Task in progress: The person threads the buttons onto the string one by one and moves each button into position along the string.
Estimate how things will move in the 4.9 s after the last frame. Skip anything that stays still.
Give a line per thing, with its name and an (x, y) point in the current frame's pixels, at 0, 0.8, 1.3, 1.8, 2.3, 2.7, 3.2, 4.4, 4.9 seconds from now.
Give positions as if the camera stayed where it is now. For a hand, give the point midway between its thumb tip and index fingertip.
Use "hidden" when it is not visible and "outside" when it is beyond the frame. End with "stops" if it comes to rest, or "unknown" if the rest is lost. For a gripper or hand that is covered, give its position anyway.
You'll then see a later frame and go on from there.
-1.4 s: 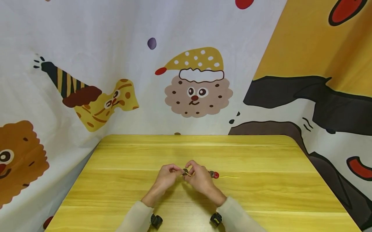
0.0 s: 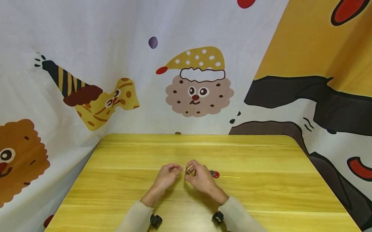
brown button: (187, 171) (187, 172) (187, 172) (188, 171) (189, 172) (190, 172) (191, 172) (194, 174) (194, 175)
left hand: (183, 169) (184, 171) (184, 171) (184, 172) (181, 171) (180, 171) (178, 171) (174, 171) (173, 173)
right hand: (187, 173) (187, 174) (186, 175) (188, 175) (189, 175) (190, 175) (191, 175) (195, 177) (195, 178)

